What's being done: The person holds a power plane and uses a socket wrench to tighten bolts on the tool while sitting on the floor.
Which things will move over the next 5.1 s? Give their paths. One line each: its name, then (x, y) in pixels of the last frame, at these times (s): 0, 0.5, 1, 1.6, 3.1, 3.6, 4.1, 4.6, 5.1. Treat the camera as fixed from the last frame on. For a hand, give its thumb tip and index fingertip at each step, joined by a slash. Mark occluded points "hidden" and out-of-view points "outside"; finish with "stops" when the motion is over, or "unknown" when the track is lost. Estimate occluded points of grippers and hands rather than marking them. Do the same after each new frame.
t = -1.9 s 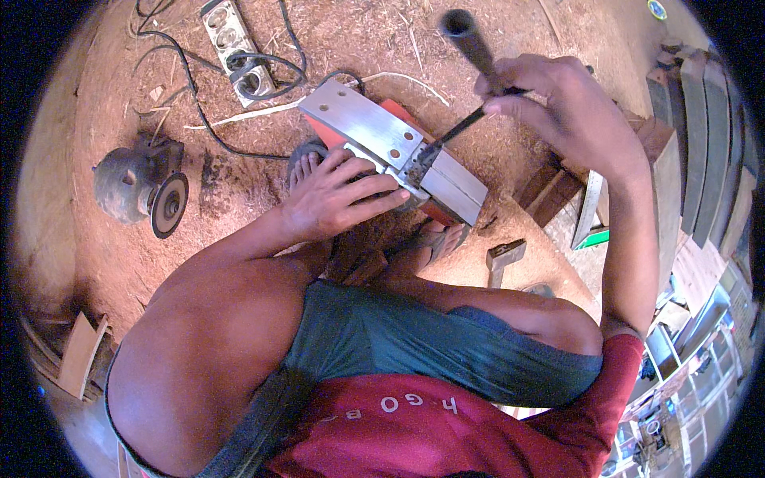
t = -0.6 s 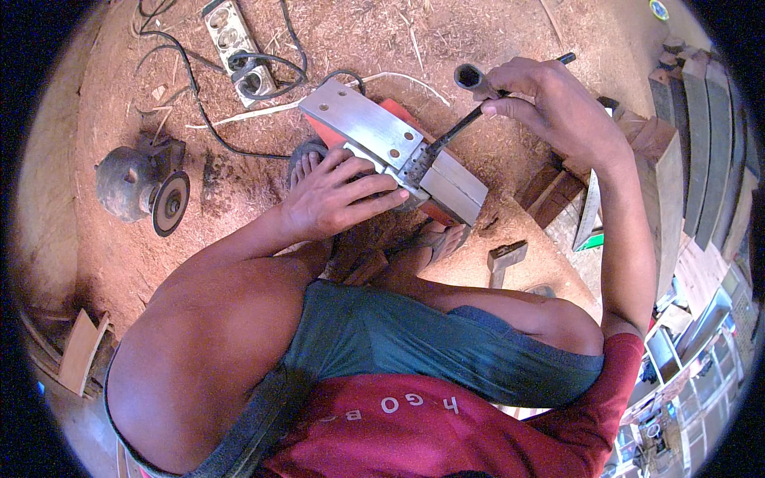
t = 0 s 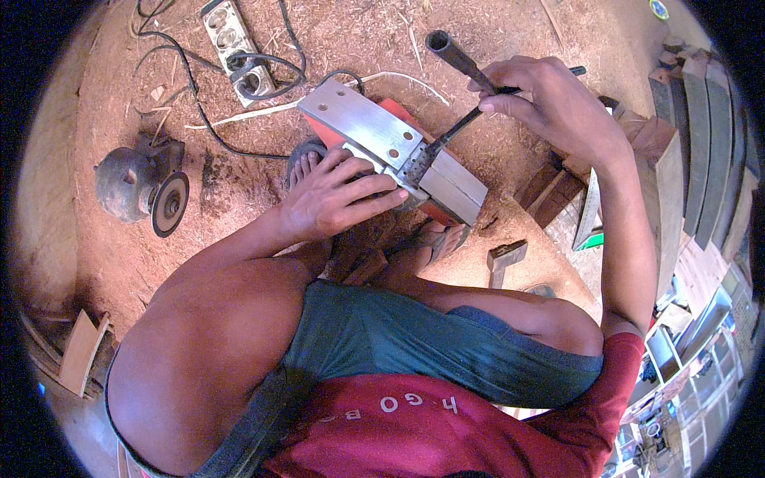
black Y-shaped socket wrench: (496, 93) (496, 91) (496, 90) (494, 89) (490, 98) (490, 106) (488, 109) (485, 106) (486, 103)
left hand: (364, 208)/(402, 194) (364, 208)/(403, 195) (364, 208)/(402, 194) (365, 209)/(401, 195) (381, 202)/(393, 128) (384, 196)/(401, 123) stops
right hand: (487, 104)/(488, 82) (484, 104)/(494, 82) (484, 98)/(496, 74) (482, 95)/(493, 72) (487, 107)/(488, 85) (486, 122)/(474, 91) (484, 125)/(476, 96) (487, 123)/(475, 100) (487, 115)/(479, 96)

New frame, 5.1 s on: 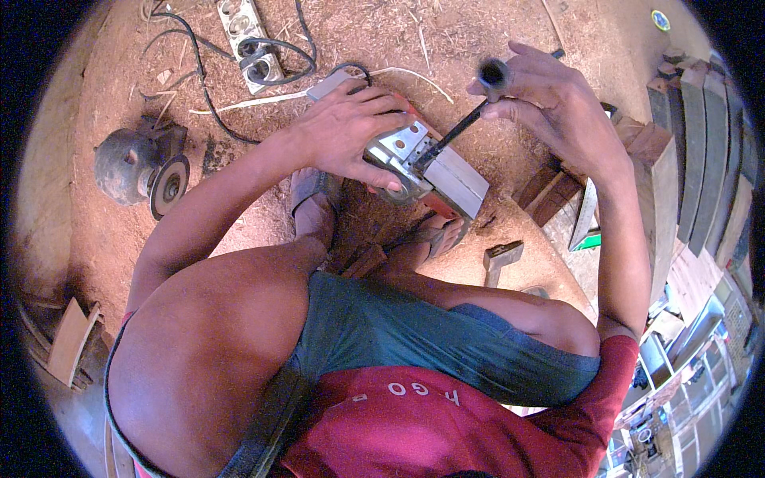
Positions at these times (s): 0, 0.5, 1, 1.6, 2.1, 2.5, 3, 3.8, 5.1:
black Y-shaped socket wrench: (494, 98) (488, 92) (488, 90) (499, 85) (494, 87) (493, 89) (495, 83) (509, 64) (501, 62)
steel try square with green handle: (587, 207) (587, 207) (587, 207) (587, 207) (587, 207) (587, 207) (587, 207) (587, 207) (597, 167)
right hand: (494, 109)/(487, 92) (481, 102)/(495, 84) (474, 95)/(490, 75) (489, 92)/(490, 64) (485, 97)/(484, 72) (486, 101)/(478, 74) (484, 94)/(494, 77) (499, 65)/(509, 56) (574, 177)/(595, 164)

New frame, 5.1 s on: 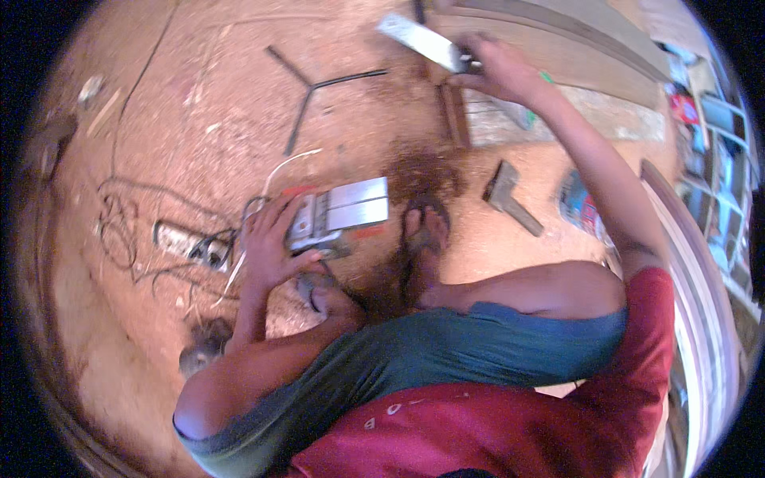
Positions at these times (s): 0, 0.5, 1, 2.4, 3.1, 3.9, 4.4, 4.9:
steel try square with green handle: (445, 51) (576, 42) (506, 54) stops
left hand: (323, 258)/(299, 200) (319, 256)/(294, 197) (323, 255)/(294, 199) (333, 254)/(303, 199) (331, 254)/(302, 199) (326, 247)/(300, 199) (308, 139)/(299, 124) (301, 132)/(302, 126)
right hand: (455, 77)/(456, 45) (540, 13)/outside (548, 87)/(553, 76) (336, 207)/(328, 205) (333, 211)/(327, 203) (332, 215)/(331, 204) (338, 212)/(342, 196) (329, 215)/(333, 201)

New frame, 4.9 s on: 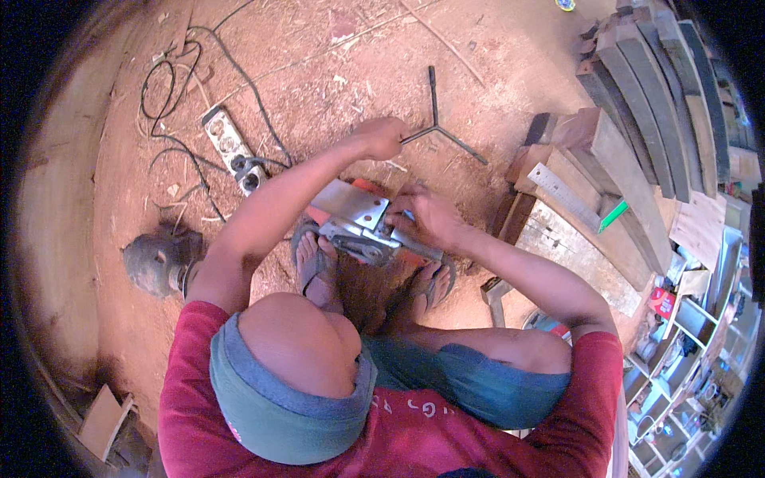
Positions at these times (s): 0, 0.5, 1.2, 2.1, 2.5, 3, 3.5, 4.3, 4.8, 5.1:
black Y-shaped socket wrench: (436, 127) (416, 129) (411, 147) (413, 151) (421, 154) (415, 153) (421, 155) (419, 156) (415, 153) (424, 158)
left hand: (396, 145)/(398, 140) (400, 186)/(402, 167) (387, 222)/(391, 191) (373, 256)/(380, 199) stops
right hand: (384, 225)/(391, 216) (414, 152)/(411, 135) (399, 165)/(399, 167) (397, 179)/(393, 174) (389, 178)/(398, 176) (398, 178)/(408, 186) (403, 182)/(404, 178) (402, 183)/(402, 175) (403, 182)/(393, 175) (406, 184)/(407, 175)

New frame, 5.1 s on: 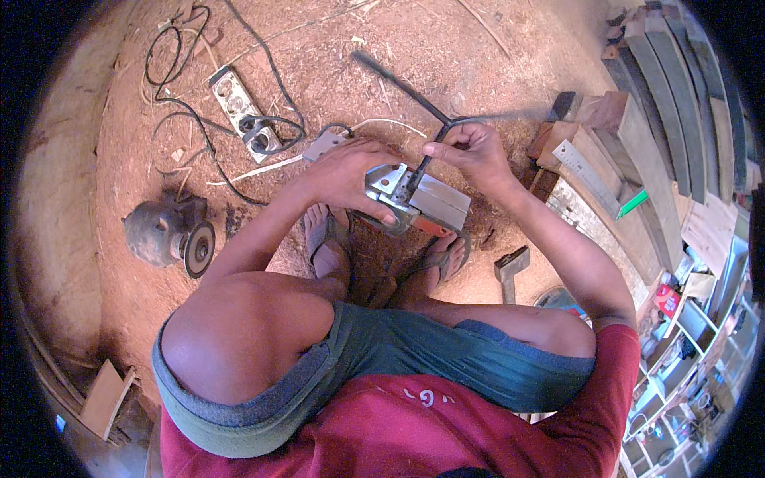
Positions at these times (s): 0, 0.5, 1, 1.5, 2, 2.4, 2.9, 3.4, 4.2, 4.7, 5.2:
left hand: (387, 224)/(402, 165) (385, 223)/(402, 164) (425, 180)/(420, 166) (380, 220)/(396, 163) (382, 218)/(393, 158) (381, 219)/(395, 161) (381, 219)/(395, 159) (379, 219)/(399, 160) (385, 222)/(391, 157) stops
right hand: (428, 150)/(428, 140) (429, 148)/(418, 141) (444, 132)/(457, 120) (430, 122)/(451, 120) (425, 114)/(450, 112) (443, 121)/(443, 104) (432, 153)/(427, 131) (429, 136)/(435, 136) (429, 132)/(429, 115) (445, 129)/(448, 126) (440, 140)/(440, 130)

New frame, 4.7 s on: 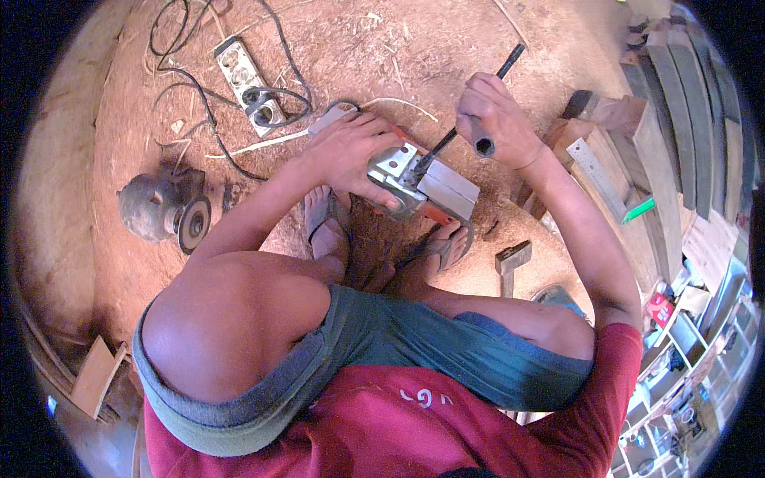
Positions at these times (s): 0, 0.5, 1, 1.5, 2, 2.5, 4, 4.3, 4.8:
black Y-shaped socket wrench: (471, 115) (469, 118) (462, 116) (463, 109) (478, 115) (476, 117) (489, 106) (477, 124) (473, 134)
right hand: (460, 114)/(463, 110) (453, 125)/(455, 114) (449, 109)/(456, 103) (449, 110)/(455, 91) (463, 122)/(463, 107) (462, 121)/(458, 109) (472, 101)/(475, 85) (463, 115)/(464, 108) (459, 139)/(454, 130)

